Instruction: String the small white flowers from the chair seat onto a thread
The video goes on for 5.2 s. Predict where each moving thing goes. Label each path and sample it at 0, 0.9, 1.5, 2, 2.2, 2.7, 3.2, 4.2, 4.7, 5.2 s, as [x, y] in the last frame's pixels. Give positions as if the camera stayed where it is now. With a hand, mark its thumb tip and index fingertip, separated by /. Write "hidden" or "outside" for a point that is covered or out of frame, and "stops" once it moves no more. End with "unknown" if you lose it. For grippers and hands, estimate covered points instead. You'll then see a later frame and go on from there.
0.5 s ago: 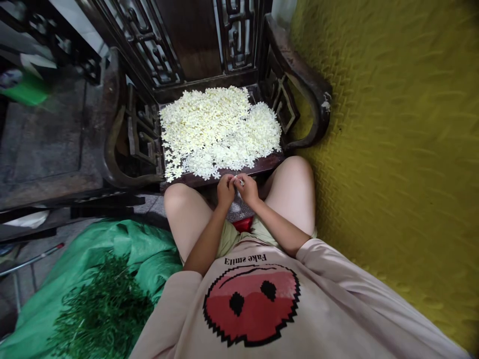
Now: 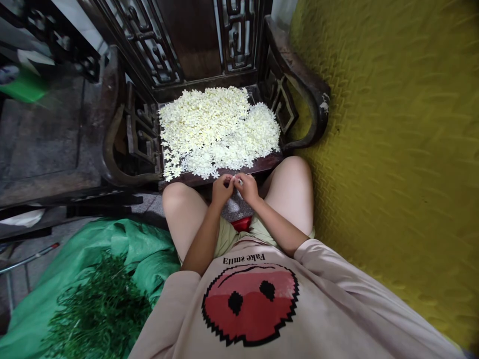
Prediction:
left hand: [234, 179]/[235, 179] [232, 180]/[232, 181] [232, 179]/[233, 179] [232, 181]/[235, 179] [231, 180]/[234, 179] [233, 180]/[234, 182] [233, 180]/[234, 184] [227, 176]/[225, 180] [221, 180]/[225, 176] [234, 180]/[235, 180]
right hand: [234, 179]/[233, 181] [234, 179]/[234, 181] [234, 179]/[233, 180] [236, 179]/[235, 180] [236, 179]/[236, 180] [235, 178]/[237, 178] [236, 178]/[240, 174] [235, 180]/[236, 180] [231, 181]/[233, 182] [234, 179]/[237, 181]

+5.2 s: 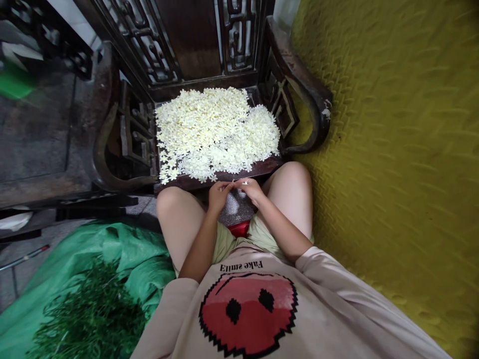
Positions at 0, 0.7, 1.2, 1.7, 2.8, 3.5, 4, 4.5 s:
small white flower: hidden hidden hidden hidden [214, 177] [228, 181] stops
left hand: [233, 184]/[233, 184] [235, 185]/[232, 185] [232, 184]/[231, 184] [227, 179]/[225, 183] [216, 167]/[216, 168] [230, 183]/[226, 182] [230, 182]/[230, 181] [221, 179]/[222, 181]

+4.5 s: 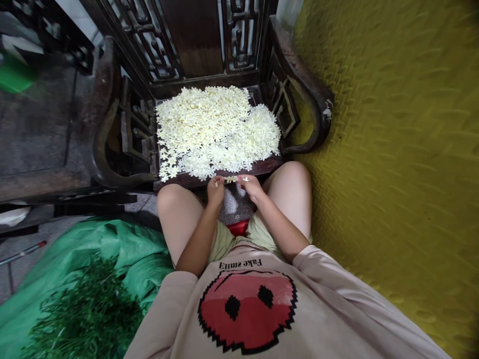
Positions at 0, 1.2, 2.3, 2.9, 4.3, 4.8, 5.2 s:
thread with small white flowers: [233, 179] [235, 179] [237, 177] [243, 180] [233, 180] stops
small white flower: hidden hidden hidden [208, 167] [232, 180] stops
left hand: [222, 177]/[223, 179] [233, 178]/[233, 181] unknown
right hand: [234, 178]/[236, 178] [234, 179]/[235, 179] [237, 177]/[238, 177] [242, 171]/[237, 175] [233, 179]/[236, 180] stops

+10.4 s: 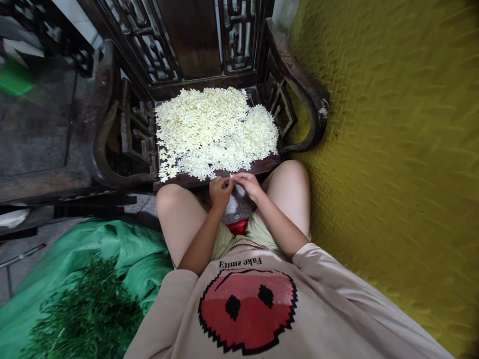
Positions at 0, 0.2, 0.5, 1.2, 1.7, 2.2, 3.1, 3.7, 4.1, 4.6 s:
left hand: [231, 180]/[232, 184] [230, 179]/[231, 184] [229, 179]/[230, 185] [234, 178]/[232, 176] [232, 177]/[231, 178] [231, 176]/[230, 178] [226, 179]/[227, 181] [220, 172]/[222, 180] [199, 170]/[200, 177] [225, 176]/[224, 181]
right hand: [233, 177]/[232, 176] [233, 177]/[232, 177] [231, 178]/[231, 180] [233, 175]/[233, 178] [233, 175]/[233, 179] [233, 175]/[233, 179] [227, 180]/[228, 183] [231, 178]/[232, 184] [247, 171]/[246, 177] [239, 182]/[238, 179]

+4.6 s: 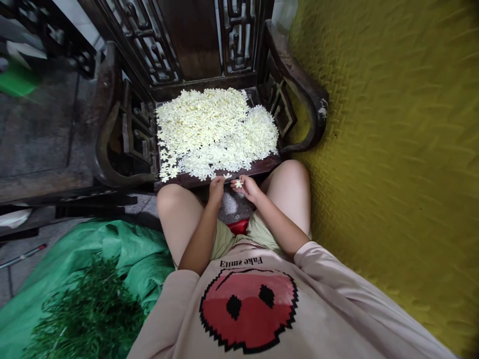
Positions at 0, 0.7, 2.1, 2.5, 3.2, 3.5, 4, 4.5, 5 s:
small white flower: hidden hidden [203, 170] [232, 179] [230, 176] [230, 176] [231, 176] hidden hidden
left hand: [225, 176]/[225, 180] [226, 177]/[227, 181] [209, 166]/[206, 166] [229, 178]/[231, 179] [226, 177]/[227, 179] [229, 176]/[228, 178] stops
right hand: [239, 182]/[239, 179] [229, 180]/[231, 182] [237, 179]/[234, 178] [229, 182]/[233, 175] [231, 180]/[235, 172] [231, 178]/[232, 177] stops

